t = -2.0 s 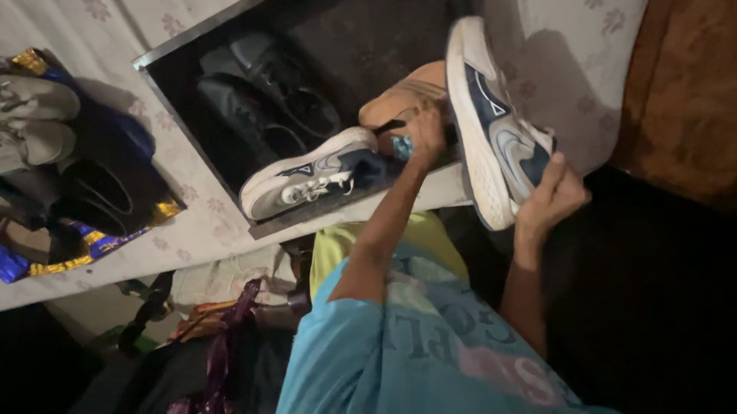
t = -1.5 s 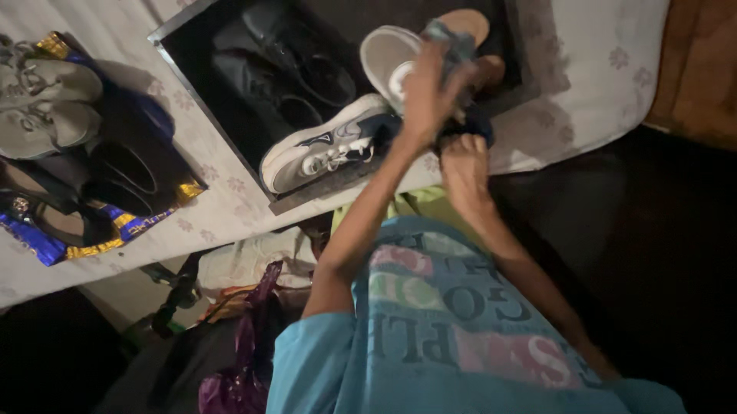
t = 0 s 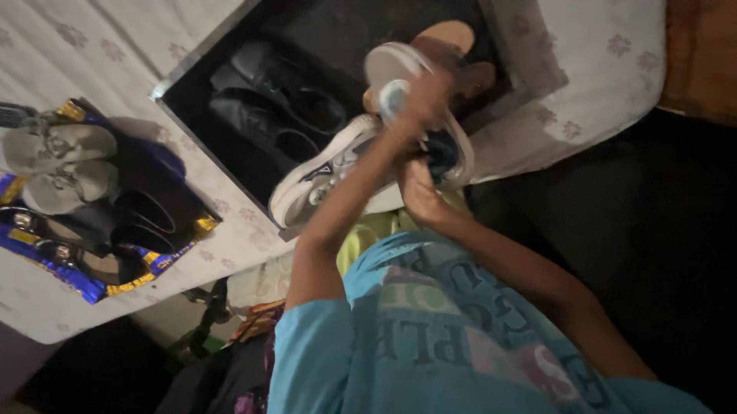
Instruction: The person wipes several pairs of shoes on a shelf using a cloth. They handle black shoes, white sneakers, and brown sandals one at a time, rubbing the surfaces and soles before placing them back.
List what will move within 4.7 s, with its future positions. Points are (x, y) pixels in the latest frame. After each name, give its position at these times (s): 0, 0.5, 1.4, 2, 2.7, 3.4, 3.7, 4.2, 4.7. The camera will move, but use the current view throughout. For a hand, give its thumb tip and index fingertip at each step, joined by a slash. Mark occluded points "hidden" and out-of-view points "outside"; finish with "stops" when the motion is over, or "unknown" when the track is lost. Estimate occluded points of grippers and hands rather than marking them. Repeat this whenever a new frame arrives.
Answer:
blue patterned cloth: (397, 99) (335, 111) (365, 125) (400, 77) (370, 113) (346, 142) (360, 189) (343, 192) (413, 179)
white and navy sneaker: (420, 113) (413, 93) (417, 80) (419, 47) (413, 71) (415, 7) outside outside hidden
white and navy sneaker: (322, 178) (322, 178) (357, 151) (393, 123) (402, 139) (442, 83) (444, 39) (442, 41) (390, 71)
black lace-up shoe: (263, 124) (263, 124) (263, 124) (263, 124) (263, 124) (289, 130) (301, 144) (302, 177) (373, 185)
black lace-up shoe: (290, 86) (290, 86) (290, 86) (290, 86) (290, 86) (320, 88) (338, 119) (340, 142) (401, 135)
left hand: (452, 101)/(446, 102) (373, 130)/(356, 107) (360, 121)/(376, 96) (397, 104)/(390, 71) (370, 96)/(364, 83) (344, 129)/(329, 133) (343, 164)/(334, 163) (341, 181)/(327, 171) (404, 154)/(393, 153)
right hand: (409, 182)/(408, 173) (438, 149)/(438, 150) (435, 143)/(424, 128) (454, 115)/(459, 67) (463, 124)/(457, 104) (499, 36)/(470, 9) outside outside (429, 192)/(423, 165)

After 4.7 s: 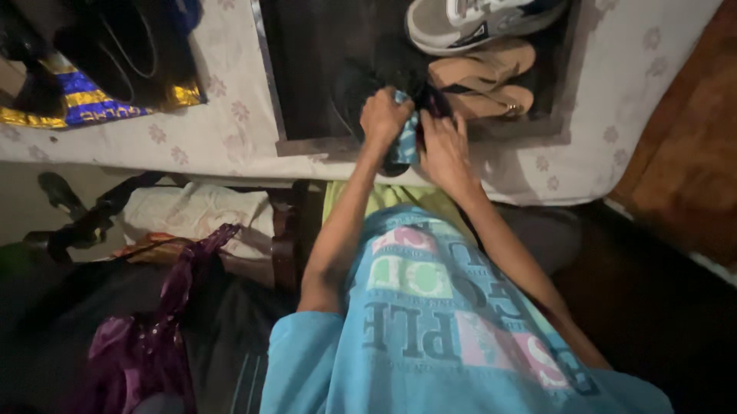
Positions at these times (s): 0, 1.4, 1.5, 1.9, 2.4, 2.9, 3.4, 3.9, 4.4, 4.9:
blue patterned cloth: (404, 132) (353, 76) (364, 101) (401, 76) (385, 34) (398, 104) (376, 62) (403, 53) (438, 42) (447, 32)
black lace-up shoe: (368, 115) (369, 107) (364, 115) (365, 102) (362, 91) (352, 89) (345, 94) (360, 71) stops
black lace-up shoe: (415, 86) (411, 72) (406, 79) (419, 94) (409, 95) (397, 86) (396, 101) (398, 80) (448, 126) (445, 132)
left hand: (410, 102)/(398, 99) (356, 96)/(351, 69) (366, 102)/(359, 83) (414, 74)/(423, 61) (383, 57)/(396, 41) (430, 123)/(428, 123) (417, 80)/(412, 81) (377, 44)/(374, 38) (459, 63)/(465, 47) (457, 71)/(454, 66)
right hand: (418, 145)/(425, 117) (392, 125)/(401, 115) (394, 126)/(402, 111) (400, 135)/(406, 128) (387, 134)/(387, 127) (375, 135)/(377, 121) (372, 138)/(372, 127) (381, 118)/(397, 113) (495, 141)/(488, 146) (482, 153)/(478, 157)

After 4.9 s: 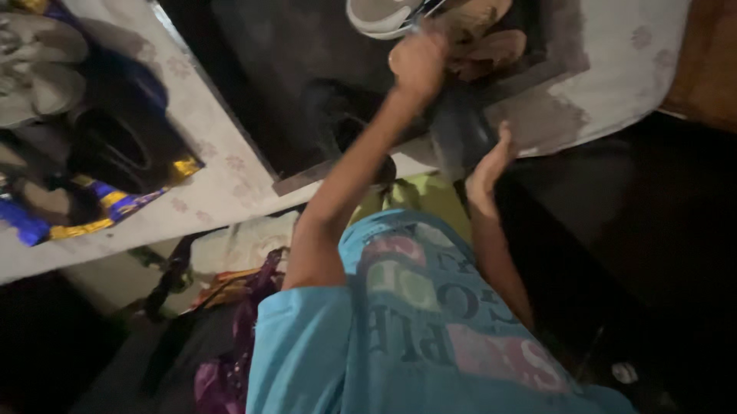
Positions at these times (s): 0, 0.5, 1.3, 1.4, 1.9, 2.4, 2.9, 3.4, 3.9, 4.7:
blue patterned cloth: (424, 30) (475, 123) hidden hidden hidden (425, 139) (308, 96) (311, 92) (334, 116) (281, 100)
black lace-up shoe: (346, 129) (346, 129) (346, 129) (346, 129) (346, 129) (346, 129) (346, 129) (348, 156) (351, 162) (335, 133)
black lace-up shoe: (458, 121) (437, 105) (431, 100) (444, 125) (431, 120) (428, 90) (405, 108) (417, 109) stops
left hand: (448, 65)/(444, 59) (481, 130)/(480, 124) (473, 120)/(469, 117) (449, 77)/(444, 78) (417, 40)/(418, 43) (469, 114)/(474, 109) (299, 63)/(284, 60) (323, 103)/(309, 96) (338, 110)/(323, 100) (323, 90)/(322, 81)
right hand: (505, 130)/(503, 132) (503, 138)/(489, 139) (498, 134)/(490, 135) (496, 136)/(489, 136) (488, 128)/(481, 132) (481, 126)/(471, 126) (395, 141)/(410, 140) (365, 177)/(375, 173) (387, 148)/(392, 161) (359, 172)/(360, 170)

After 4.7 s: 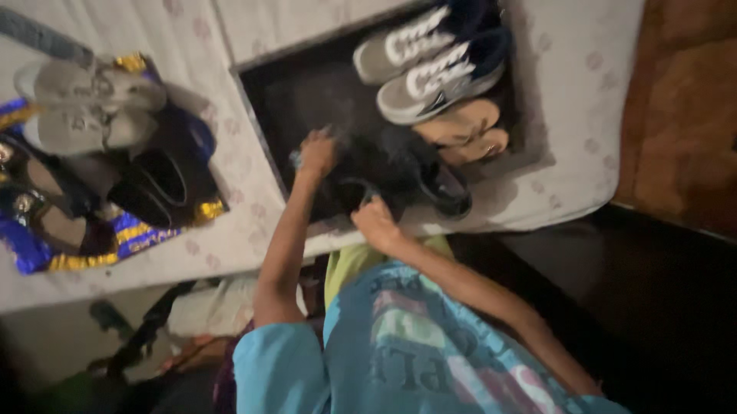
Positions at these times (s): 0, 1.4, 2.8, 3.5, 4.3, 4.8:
blue patterned cloth: (305, 152) (357, 179) (368, 169) (347, 163) (359, 192) (331, 172)
black lace-up shoe: (348, 184) (350, 186) (358, 188) (356, 183) (347, 188) (351, 203)
black lace-up shoe: (426, 170) (426, 170) (426, 170) (426, 170) (426, 170) (411, 159)
left hand: (343, 149)/(342, 142) (387, 171)/(385, 171) (375, 166)/(368, 160) (346, 158)/(338, 155) (354, 190)/(347, 185) (343, 176)/(323, 167)
right hand: (363, 222)/(364, 221) (368, 226)/(369, 226) (357, 224)/(359, 216) (355, 219)/(355, 204) (369, 196)/(372, 191) (420, 198)/(432, 176)

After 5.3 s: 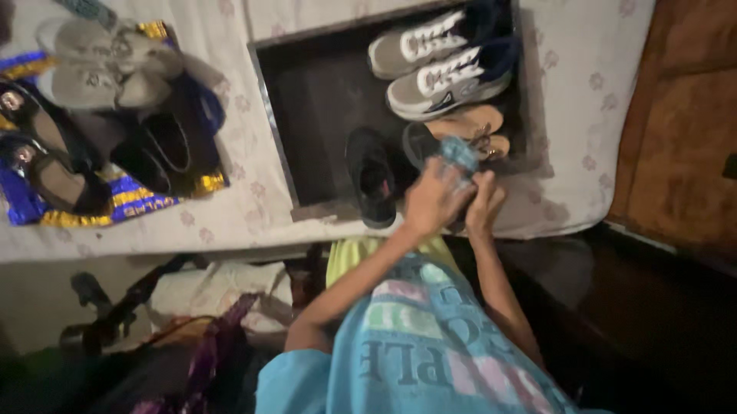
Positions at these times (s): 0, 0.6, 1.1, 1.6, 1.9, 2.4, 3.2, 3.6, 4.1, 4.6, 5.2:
blue patterned cloth: (457, 155) (441, 98) (505, 143) (375, 134) (488, 188) (359, 128) (350, 193) (360, 139) (356, 139) (354, 160) (358, 153)
black lace-up shoe: (372, 176) (372, 176) (372, 176) (372, 176) (372, 176) (372, 176) (369, 192) (370, 166) (371, 150) (367, 148) (371, 157)
black lace-up shoe: (435, 161) (480, 198) (479, 169) (452, 194) (439, 201) (423, 194) (398, 162) (411, 157) (410, 155) (412, 154) (414, 166)
left hand: (461, 182)/(454, 168) (463, 105)/(452, 91) (490, 173)/(485, 158) (430, 124)/(420, 123) (491, 198)/(486, 190) (407, 142)/(396, 141) (358, 190)/(336, 186) (378, 151)/(368, 144) (353, 141)/(341, 135) (402, 150)/(396, 133) (400, 143)/(403, 128)
right hand: (488, 172)/(476, 186) (532, 204)/(511, 207) (550, 191)/(526, 190) (451, 223)/(479, 228) (439, 234)/(469, 235) (445, 219)/(469, 228) (390, 188)/(409, 190) (384, 219)/(394, 193) (385, 211)/(400, 197) (386, 209)/(399, 188) (384, 209)/(398, 198)

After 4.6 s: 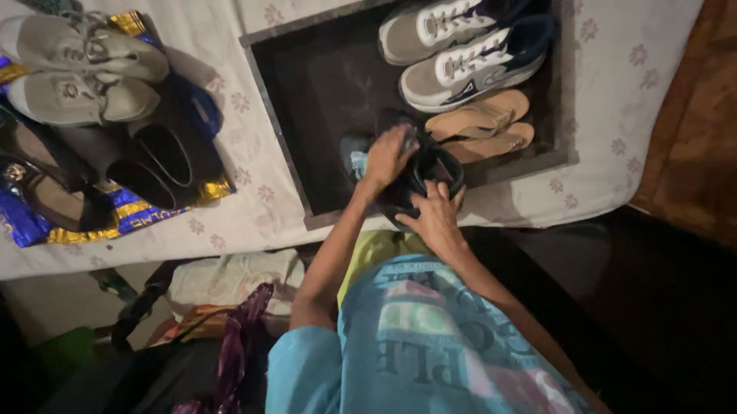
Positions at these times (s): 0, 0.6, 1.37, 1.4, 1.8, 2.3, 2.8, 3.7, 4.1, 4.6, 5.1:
blue patterned cloth: (363, 162) (366, 151) (396, 144) (415, 151) (430, 147) (373, 153) (354, 147) (380, 156) (366, 153) (412, 175) (403, 172)
black lace-up shoe: (380, 184) (387, 194) (391, 185) (391, 181) (384, 175) (387, 181) (373, 191) (364, 217) (380, 207) (367, 187) (373, 196)
left hand: (413, 149)/(406, 131) (410, 138)/(413, 123) (444, 137)/(445, 136) (457, 148)/(460, 146) (477, 170)/(473, 157) (377, 127)/(366, 110) (353, 139)/(347, 135) (377, 138)/(366, 132) (363, 151)/(352, 140) (402, 180)/(399, 165) (398, 183)/(396, 168)
right hand: (399, 217)/(411, 195) (396, 217)/(411, 205) (398, 216)/(409, 199) (397, 215)/(408, 196) (398, 206)/(404, 183) (395, 208)/(410, 194) (396, 207)/(411, 194) (414, 181)/(420, 193) (423, 175)/(426, 192) (433, 167)/(432, 188) (433, 172)/(434, 193)

